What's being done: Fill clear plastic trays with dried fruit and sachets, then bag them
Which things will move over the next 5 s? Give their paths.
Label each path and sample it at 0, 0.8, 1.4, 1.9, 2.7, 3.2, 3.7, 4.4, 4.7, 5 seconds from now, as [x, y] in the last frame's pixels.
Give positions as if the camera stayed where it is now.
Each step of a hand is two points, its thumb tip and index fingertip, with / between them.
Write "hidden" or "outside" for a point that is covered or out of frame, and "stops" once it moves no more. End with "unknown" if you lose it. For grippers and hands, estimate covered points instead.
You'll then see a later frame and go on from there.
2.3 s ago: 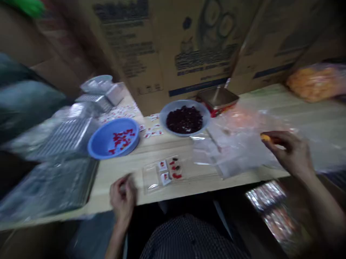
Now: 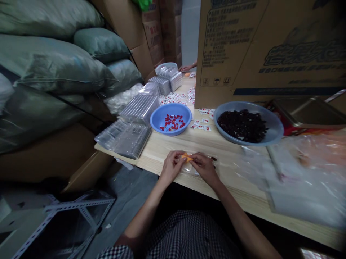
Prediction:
left hand: [186, 158]/[185, 155] [182, 168]/[184, 161] [184, 165]/[187, 160] [183, 150]/[185, 140] [141, 139]/[138, 144] [142, 139]/[139, 143] unknown
right hand: [191, 161]/[188, 160] [187, 167]/[182, 167] [190, 164]/[187, 160] [227, 155]/[216, 152] [212, 174]/[212, 163] [214, 177]/[213, 165] [214, 180]/[213, 167] [214, 182]/[213, 168] stops

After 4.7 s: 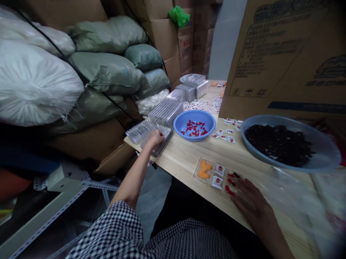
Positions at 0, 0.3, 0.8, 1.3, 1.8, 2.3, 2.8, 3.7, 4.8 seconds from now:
left hand: [164, 139]/[163, 140] [166, 140]/[163, 141] [162, 142]/[160, 145] [163, 143]/[159, 146] [161, 143]/[160, 146] [161, 142]/[160, 146] [161, 143]/[161, 146] [160, 142]/[160, 144] [151, 135]/[152, 134]
right hand: [234, 199]/[235, 184] [234, 199]/[233, 185] [234, 199]/[232, 186] [234, 201]/[232, 187] [234, 201]/[232, 187] [233, 202]/[232, 188] [233, 203]/[230, 189] [232, 204]/[229, 191] [230, 197]/[228, 187]

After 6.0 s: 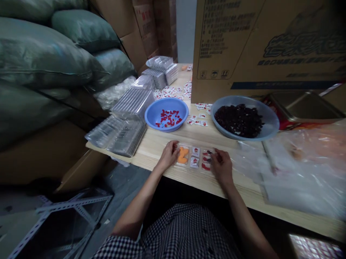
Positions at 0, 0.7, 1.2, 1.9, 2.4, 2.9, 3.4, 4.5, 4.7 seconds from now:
clear plastic compartment tray: [195, 158] [199, 171] [204, 168] [200, 165] [236, 168] [249, 183] [241, 185] [231, 177] [230, 175]
orange dried fruit pieces: [183, 155] [185, 167] [193, 171] [189, 169] [222, 172] [234, 187] [227, 186] [221, 181] [215, 176]
clear plastic tray lid: [195, 156] [199, 170] [204, 168] [200, 164] [236, 168] [249, 182] [241, 185] [231, 176] [230, 175]
small clear plastic bag: hidden hidden [257, 159] [254, 162] [257, 165] [256, 173] [250, 178] [236, 173] [234, 173]
left hand: [178, 150]/[179, 144] [186, 162]/[182, 156] [199, 172]/[197, 165] [195, 169]/[194, 162] [228, 174]/[225, 165] [242, 190]/[235, 179] [237, 188]/[229, 177] [210, 188]/[207, 191] [199, 183]/[196, 183]
right hand: [212, 155]/[214, 150] [220, 169]/[223, 165] [250, 172]/[252, 166] [265, 181]/[270, 187] [268, 180]/[268, 184] [278, 182]/[277, 184] [260, 187]/[261, 189] [206, 188]/[205, 190] [204, 197]/[205, 184]

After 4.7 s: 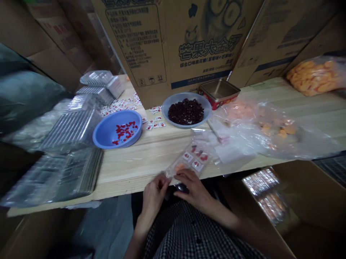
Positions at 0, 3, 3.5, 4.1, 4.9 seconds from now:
clear plastic compartment tray: hidden [37, 182] [31, 184] [153, 180] [169, 161]
left hand: [170, 181]/[168, 183] [45, 183]/[42, 187] [23, 189]/[29, 186] [148, 162]/[146, 167] [137, 139]/[140, 138]

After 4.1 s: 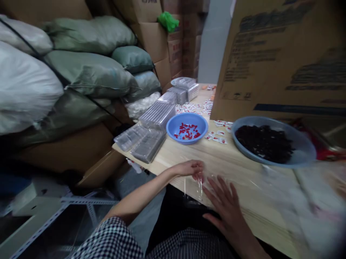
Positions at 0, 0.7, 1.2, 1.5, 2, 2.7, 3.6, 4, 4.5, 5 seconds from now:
clear plastic compartment tray: [204, 190] [230, 182] stops
red dried fruit piece: hidden hidden [196, 133] [235, 166] [239, 175] stops
dark dried fruit piece: hidden hidden [264, 148] [270, 143] [244, 176] stops
red dried fruit piece: hidden hidden hidden hidden hidden [198, 138] [242, 186] stops
dark dried fruit piece: hidden hidden hidden hidden hidden [264, 150] [259, 166] [238, 182] stops
red dried fruit pieces: hidden hidden hidden hidden hidden hidden hidden [194, 139] [196, 138] [240, 195]
left hand: [206, 170]/[201, 172] [196, 141]/[198, 142] [198, 133]/[196, 132] [231, 165]/[235, 166] [209, 137]/[208, 136] [195, 139]/[195, 138] [201, 135]/[199, 132] [195, 143]/[195, 141] [195, 140]/[196, 138] [245, 199]/[246, 202]
right hand: [211, 208]/[207, 190] [273, 149]/[271, 145] [262, 156]/[259, 153] [269, 148]/[265, 145] [239, 177]/[236, 178] [265, 153]/[262, 152] [259, 166]/[259, 167] [238, 183]/[233, 183] [249, 194]/[244, 191] [253, 203]/[246, 195]

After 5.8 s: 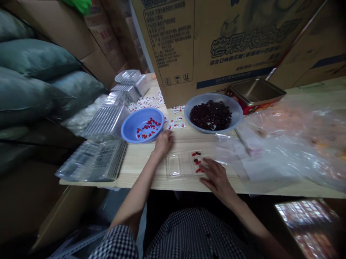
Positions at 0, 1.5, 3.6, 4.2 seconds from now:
white and red sachet: [170, 127] [190, 160] stops
white and red sachet: [181, 125] [182, 125] hidden [188, 174]
left hand: [171, 137]/[172, 133] [181, 129]/[184, 127] [198, 164]/[198, 159] [174, 164]/[176, 162]
right hand: [203, 179]/[199, 166] [196, 173]/[190, 163] unknown

